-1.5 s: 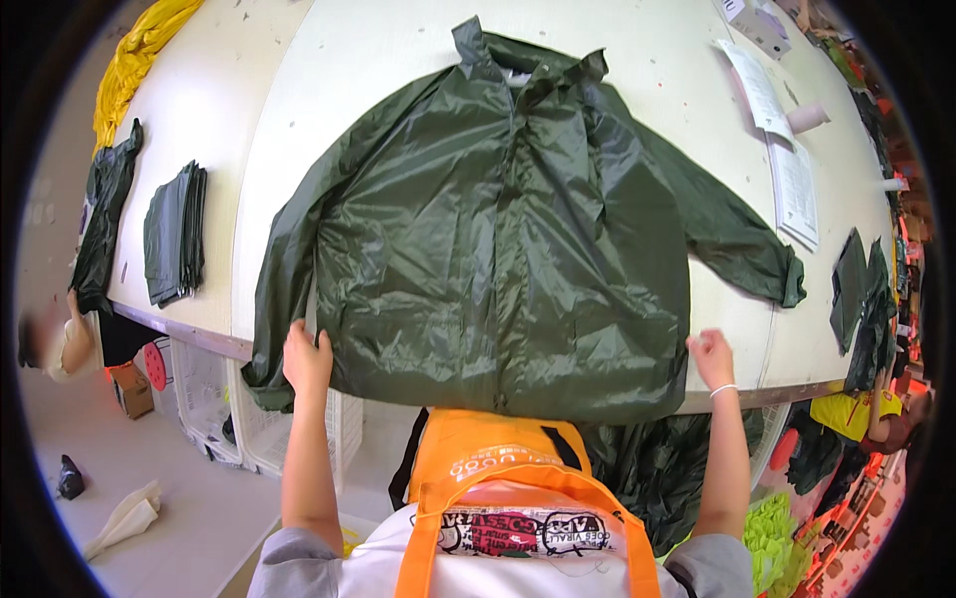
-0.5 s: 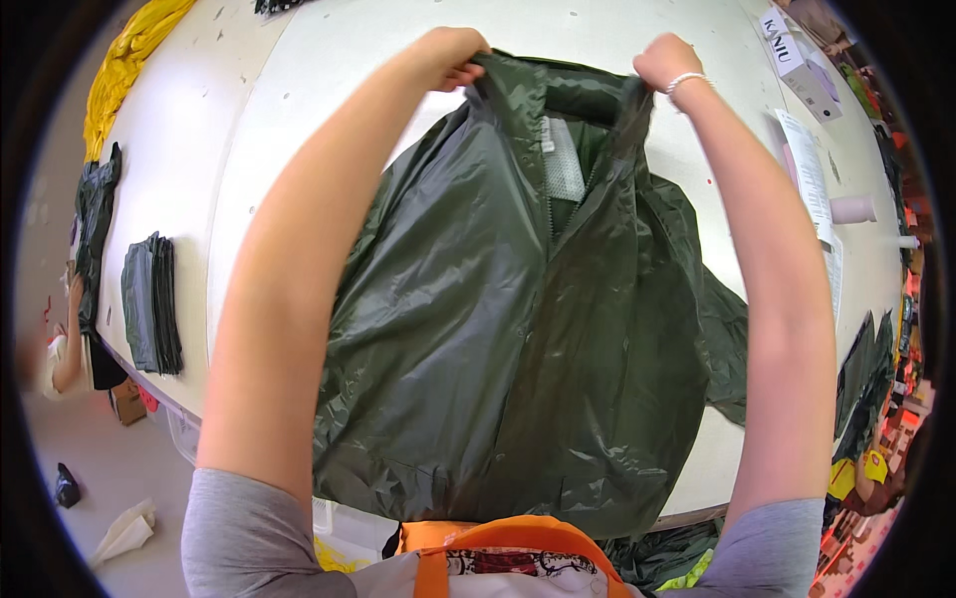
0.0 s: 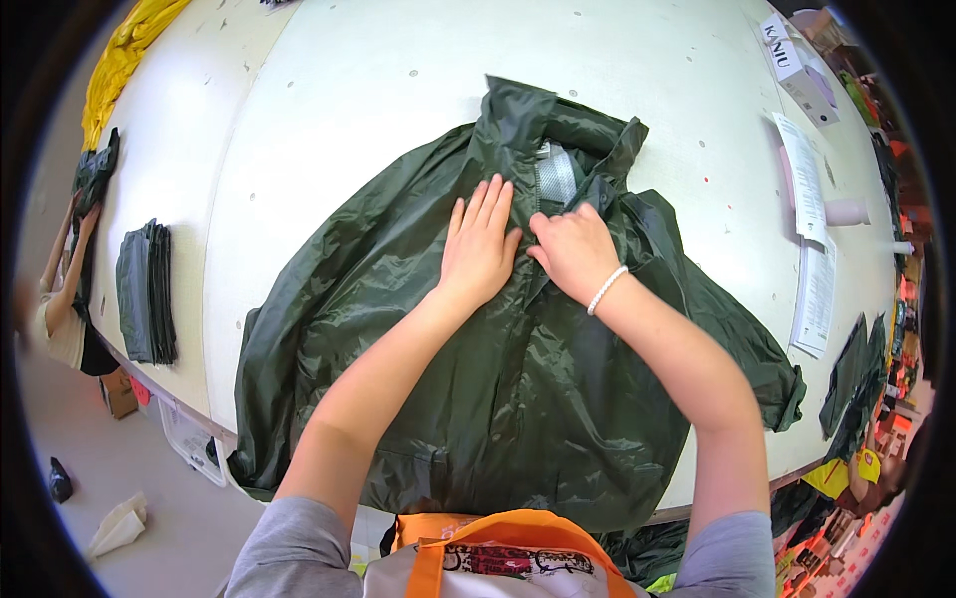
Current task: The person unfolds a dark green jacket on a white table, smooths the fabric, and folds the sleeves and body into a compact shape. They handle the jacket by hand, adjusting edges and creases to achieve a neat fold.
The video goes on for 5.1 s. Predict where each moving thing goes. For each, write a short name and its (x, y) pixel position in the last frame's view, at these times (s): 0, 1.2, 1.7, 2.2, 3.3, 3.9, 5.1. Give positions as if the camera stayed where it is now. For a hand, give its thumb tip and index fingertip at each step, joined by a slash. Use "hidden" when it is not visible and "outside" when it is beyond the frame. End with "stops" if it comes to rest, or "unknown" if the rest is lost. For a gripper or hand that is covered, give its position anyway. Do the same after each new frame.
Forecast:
dark green rain jacket: (523, 326) (506, 313) (512, 312) (506, 316) (503, 324) (501, 355) (514, 333)
left hand: (512, 231)/(507, 185) (536, 171)/(502, 164) (535, 167)/(525, 181) (504, 254)/(481, 266) (475, 407)/(456, 415) (488, 426)/(480, 443) (442, 367)/(416, 347)
right hand: (532, 250)/(546, 237) (545, 180)/(549, 179) (541, 183)/(544, 180) (521, 317)/(538, 295) (493, 396)/(518, 372) (488, 438)/(492, 431) (609, 389)/(626, 375)

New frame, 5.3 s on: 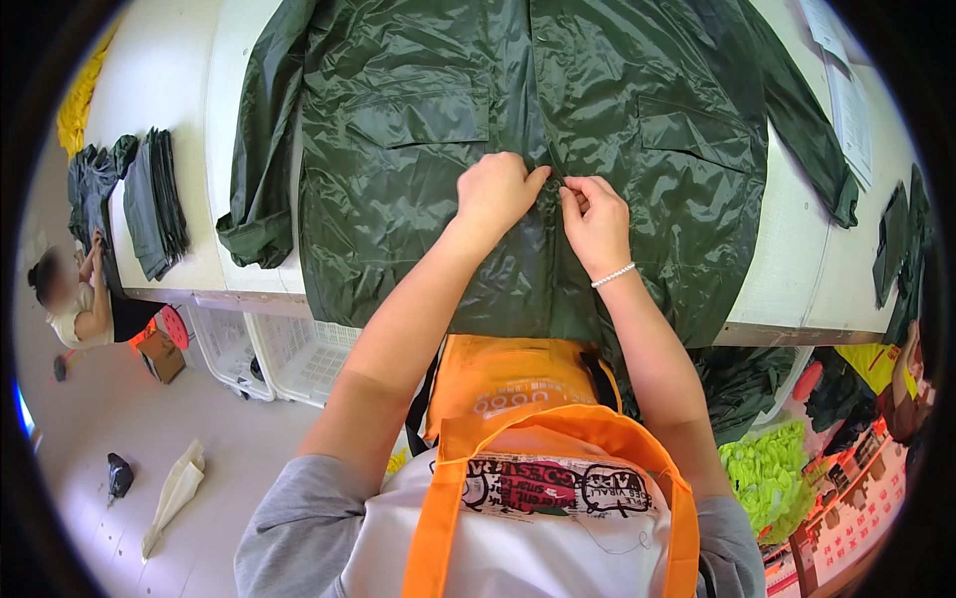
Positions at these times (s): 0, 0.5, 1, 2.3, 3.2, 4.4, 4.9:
dark green rain jacket: (530, 82) (527, 85) (532, 94) (568, 62) (649, 21) (533, 45) (533, 56)
left hand: (545, 173)/(516, 184) (538, 169)/(536, 183) (520, 255)/(511, 208) (544, 278)/(539, 301) (533, 240)/(531, 191) (504, 241)/(496, 209) (385, 133)/(378, 130)
right hand: (563, 192)/(567, 186) (540, 187)/(551, 186) (627, 234)/(655, 199) (554, 309)/(561, 309) (853, 213)/(855, 210) (584, 162)/(594, 153) (420, 139)/(442, 121)

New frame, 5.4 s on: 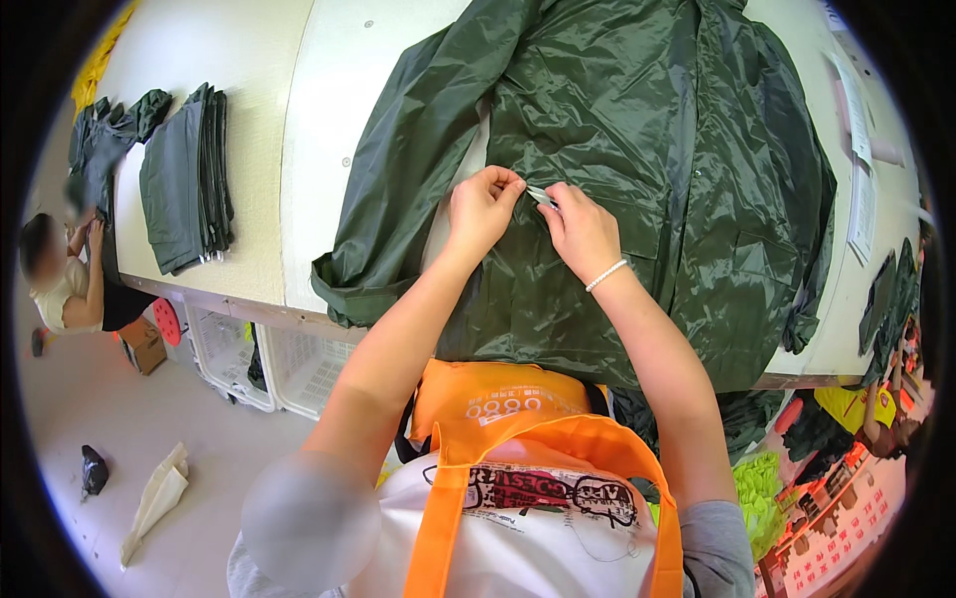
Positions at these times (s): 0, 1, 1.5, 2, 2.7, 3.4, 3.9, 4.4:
dark green rain jacket: (672, 149) (669, 152) (673, 165) (671, 164) (676, 166) (673, 147) (677, 165) (677, 240)
small metal thread snips: (542, 197) (671, 213) (661, 238) (661, 232) (621, 254) (654, 154) (669, 209) (493, 323)
left hand: (519, 185)/(513, 184) (634, 250)/(651, 220) (618, 240)/(633, 224) (618, 239)/(632, 225) (525, 204)/(529, 187) (532, 237)/(525, 204) (307, 278)/(298, 290) (442, 356)/(425, 362)
right hand: (545, 209)/(557, 200) (667, 221)/(671, 219) (656, 238)/(663, 232) (654, 234)/(662, 227) (634, 250)/(625, 225) (630, 165)/(633, 164) (644, 217)/(641, 205) (467, 342)/(464, 311)

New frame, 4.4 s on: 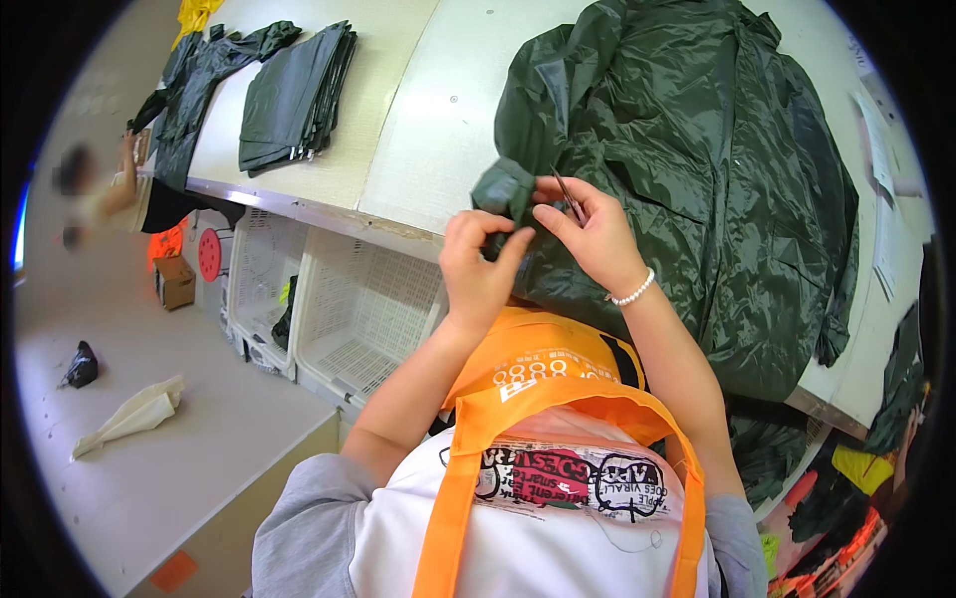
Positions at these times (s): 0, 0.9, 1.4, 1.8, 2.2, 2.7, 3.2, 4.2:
dark green rain jacket: (717, 157) (698, 161) (708, 159) (713, 162) (714, 162) (709, 159) (702, 169) (705, 168)
small metal thread snips: (571, 200) (624, 250) (620, 255) (648, 231) (633, 245) (618, 235) (653, 221) (720, 194)
left hand: (517, 231)/(501, 229) (573, 225)/(589, 171) (589, 230)/(597, 210) (592, 225)/(593, 217) (588, 231)/(582, 223) (587, 231)/(580, 225) (602, 192)/(606, 178) (572, 140)/(593, 141)
right hand: (546, 210)/(546, 190) (597, 237)/(608, 223) (631, 244)/(632, 232) (617, 209)/(631, 204) (619, 252)/(631, 242) (610, 243)/(623, 230) (595, 240)/(605, 216) (678, 168)/(698, 153)

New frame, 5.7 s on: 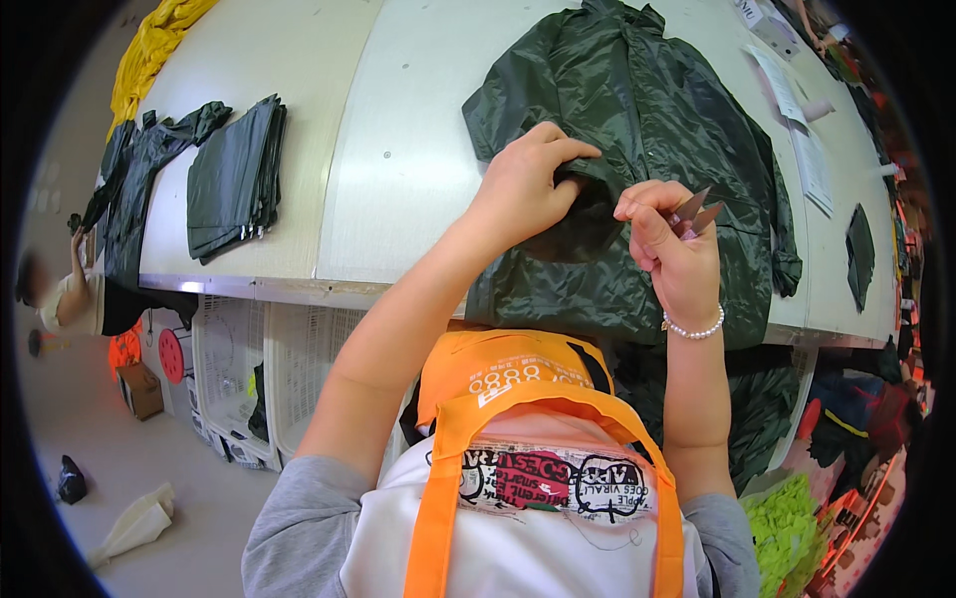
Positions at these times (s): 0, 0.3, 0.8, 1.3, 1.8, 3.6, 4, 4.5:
small metal thread snips: (692, 218) (643, 222) (651, 191) (645, 184) hidden (634, 271) (647, 208) (646, 198)
left hand: (571, 183)/(586, 146) (583, 180)/(578, 172) (556, 176)/(557, 193) (560, 185)/(561, 201) (553, 163)/(558, 184) (544, 157)/(550, 167) (546, 166)/(559, 176) (554, 232)/(556, 208)
right hand: (636, 205)/(631, 209) (600, 205)/(623, 189) (609, 201)/(604, 184) (604, 176)/(606, 184) (580, 220)/(587, 218) (608, 245)/(616, 240) (606, 226)/(597, 194) (604, 230)/(603, 184)

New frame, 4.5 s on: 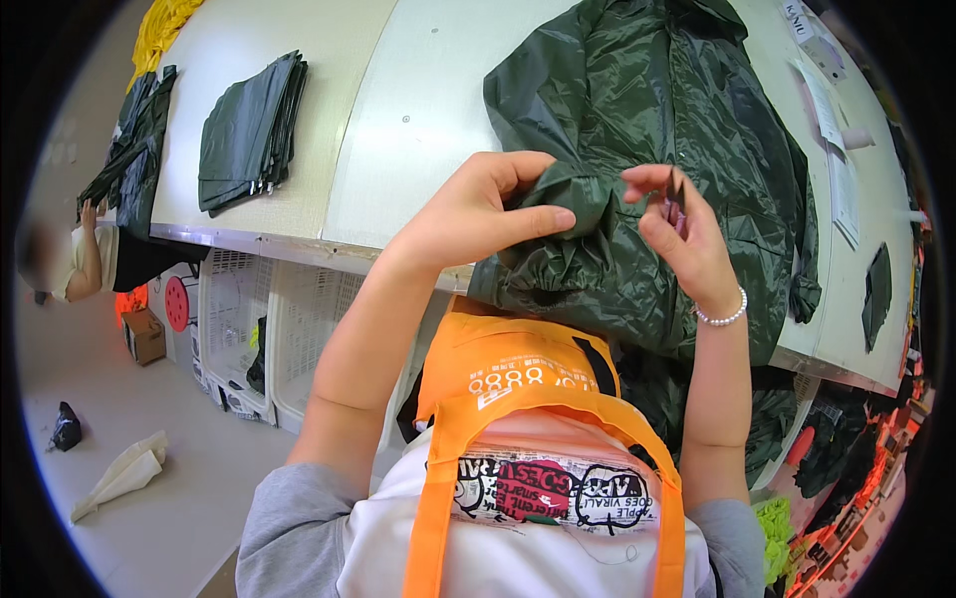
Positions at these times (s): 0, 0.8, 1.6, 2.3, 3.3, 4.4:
dark green rain jacket: (668, 152) (668, 159) (667, 136) (653, 148) (628, 144) (633, 167)
small metal thread snips: (674, 202) hidden (706, 239) (662, 296) (589, 249) (531, 310)
left hand: (569, 224)/(575, 199) (468, 146)/(454, 153) (443, 194)/(431, 181) (508, 225)/(499, 222) (458, 276)/(440, 268) (488, 260)/(479, 241)
right hand: (624, 229)/(629, 179) (525, 273)/(558, 263) (658, 235)/(680, 242) (631, 281)/(652, 292) (567, 253)/(565, 232) (512, 312)/(509, 281)

